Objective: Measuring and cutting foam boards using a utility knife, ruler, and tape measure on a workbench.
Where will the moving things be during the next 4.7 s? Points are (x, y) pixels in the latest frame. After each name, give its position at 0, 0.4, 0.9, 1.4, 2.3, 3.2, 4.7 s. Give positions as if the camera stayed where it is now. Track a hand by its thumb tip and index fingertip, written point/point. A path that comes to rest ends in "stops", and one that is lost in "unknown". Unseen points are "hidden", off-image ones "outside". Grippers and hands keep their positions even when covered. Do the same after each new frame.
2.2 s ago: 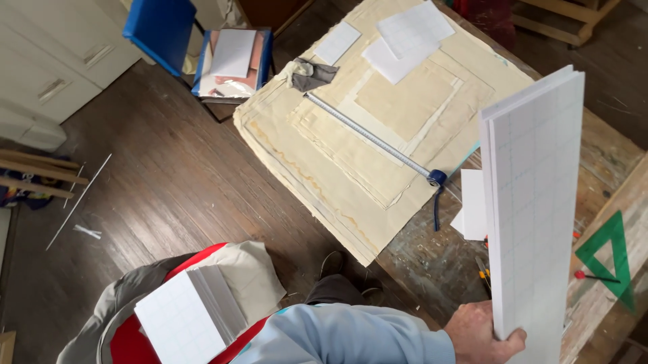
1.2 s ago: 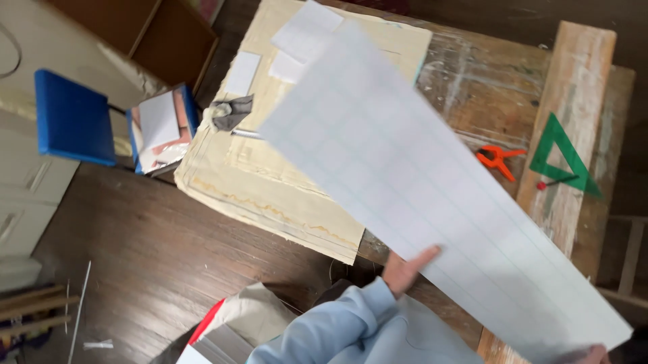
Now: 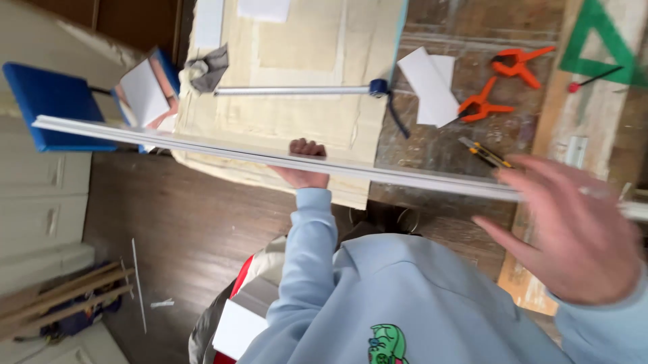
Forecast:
stack of long white gridded foam boards: (339, 169) (310, 201) (319, 185) (325, 186) (312, 191) (323, 187) (358, 180)
left hand: (268, 158)/(296, 159) (283, 183)/(295, 179) (288, 187)/(281, 163) (292, 182)/(294, 172) (238, 183)/(238, 154) (195, 176)/(186, 151) (330, 187)/(332, 179)
right hand: (488, 220)/(519, 172) (395, 228)/(388, 209) (379, 196)/(375, 188) (376, 202)/(372, 188) (373, 206)/(375, 196) (387, 202)/(379, 196) (478, 230)/(503, 208)

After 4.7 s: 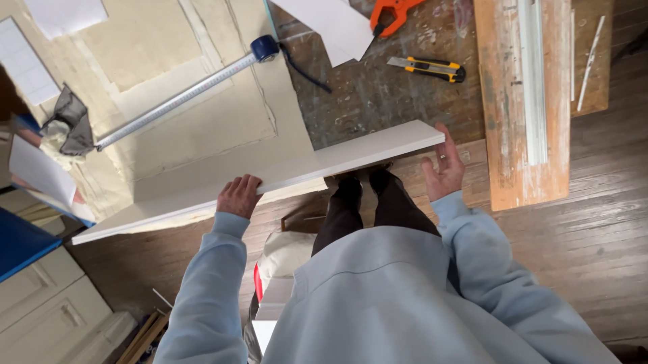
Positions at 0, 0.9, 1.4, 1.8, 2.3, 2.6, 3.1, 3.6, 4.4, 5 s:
stack of long white gridded foam boards: (278, 178) (257, 181) (274, 219) (283, 189) (263, 213) (256, 202) (254, 195) (253, 183) (273, 176) (277, 170)
left hand: (261, 194)/(256, 186) (250, 192)/(242, 186) (288, 195)/(288, 164) (291, 191)/(284, 162) (272, 199)/(273, 178) (255, 191)/(260, 174) (244, 185)/(243, 164) (241, 182)/(234, 148) (356, 206)/(363, 173) (353, 202)/(362, 172)
right hand: (425, 162)/(440, 127) (417, 152)/(432, 126) (286, 201)/(286, 173) (371, 172)/(380, 160) (275, 185)/(292, 167) (264, 175)/(272, 154) (404, 180)/(418, 163) (397, 174)/(410, 157) (389, 171)/(401, 152) (389, 171)/(400, 153)

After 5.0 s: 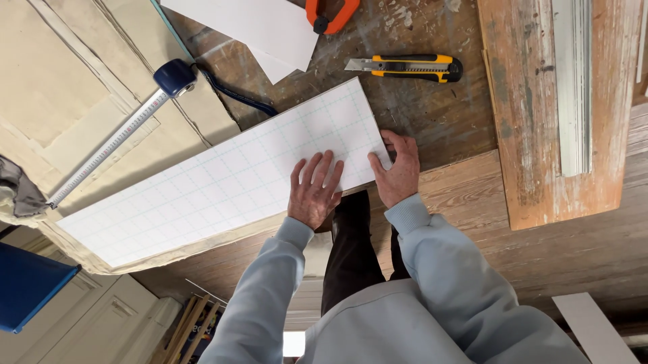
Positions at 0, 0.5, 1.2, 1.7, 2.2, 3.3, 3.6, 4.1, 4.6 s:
stack of long white gridded foam boards: (241, 179) (251, 173) (266, 171) (241, 174) (240, 175) (210, 186) (208, 189) (202, 193) (199, 195)
left hand: (337, 193)/(340, 163) (340, 192)/(342, 164) (338, 191)/(339, 163) (336, 189)/(334, 162) (331, 189)/(331, 162) (326, 192)/(323, 162) (326, 193)/(323, 163) (324, 193)/(320, 162) (323, 195)/(315, 161)
right hand: (370, 157)/(381, 133) (375, 157)/(387, 134) (387, 170)/(396, 149) (381, 167)/(382, 146) (378, 168)/(378, 146) (365, 167)/(370, 147) (365, 168)/(369, 147) stops

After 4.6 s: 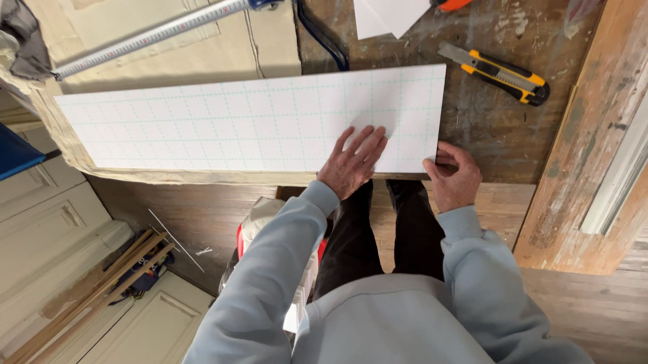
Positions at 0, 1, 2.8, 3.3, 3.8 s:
stack of long white gridded foam boards: (268, 124) (231, 129) (249, 147) stops
blue tape measure with extended blade: (162, 31) (162, 31) (446, 169) (393, 128) (371, 139)
yellow and black utility knife: (498, 74) (498, 74) (498, 74) (498, 74) (523, 81)
left hand: (373, 174)/(385, 139) (369, 163)/(380, 141) (348, 160)/(345, 137) stops
right hand: (426, 161)/(438, 145) (421, 163)/(435, 146) outside (588, 144)/(592, 105) (541, 168)/(540, 136)

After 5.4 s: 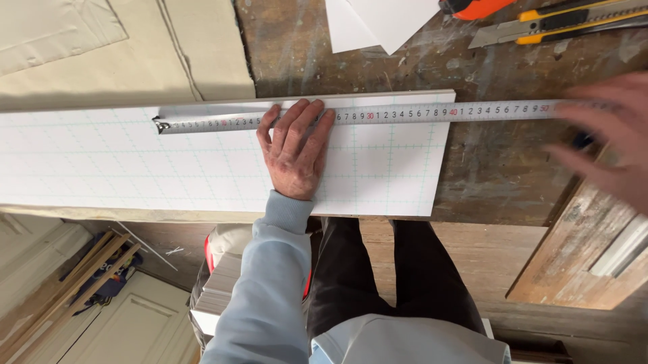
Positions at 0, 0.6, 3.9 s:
blue tape measure with extended blade: (385, 115) (380, 111) (344, 124)
left hand: (327, 128)/(331, 113) (325, 125)/(328, 108) (217, 135)/(217, 124)
right hand: (534, 149)/(536, 114) (468, 111)/(467, 100) (485, 119)/(487, 111)

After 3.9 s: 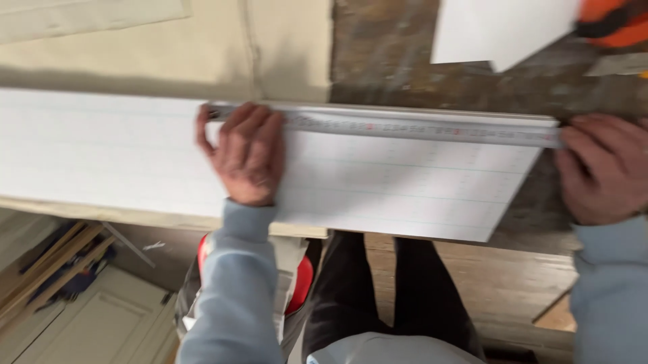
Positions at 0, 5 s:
blue tape measure with extended blade: (415, 130) (442, 143)
left hand: (273, 125)/(279, 114) (292, 139)/(307, 122)
right hand: (559, 143)/(566, 136) (592, 162)/(597, 150)

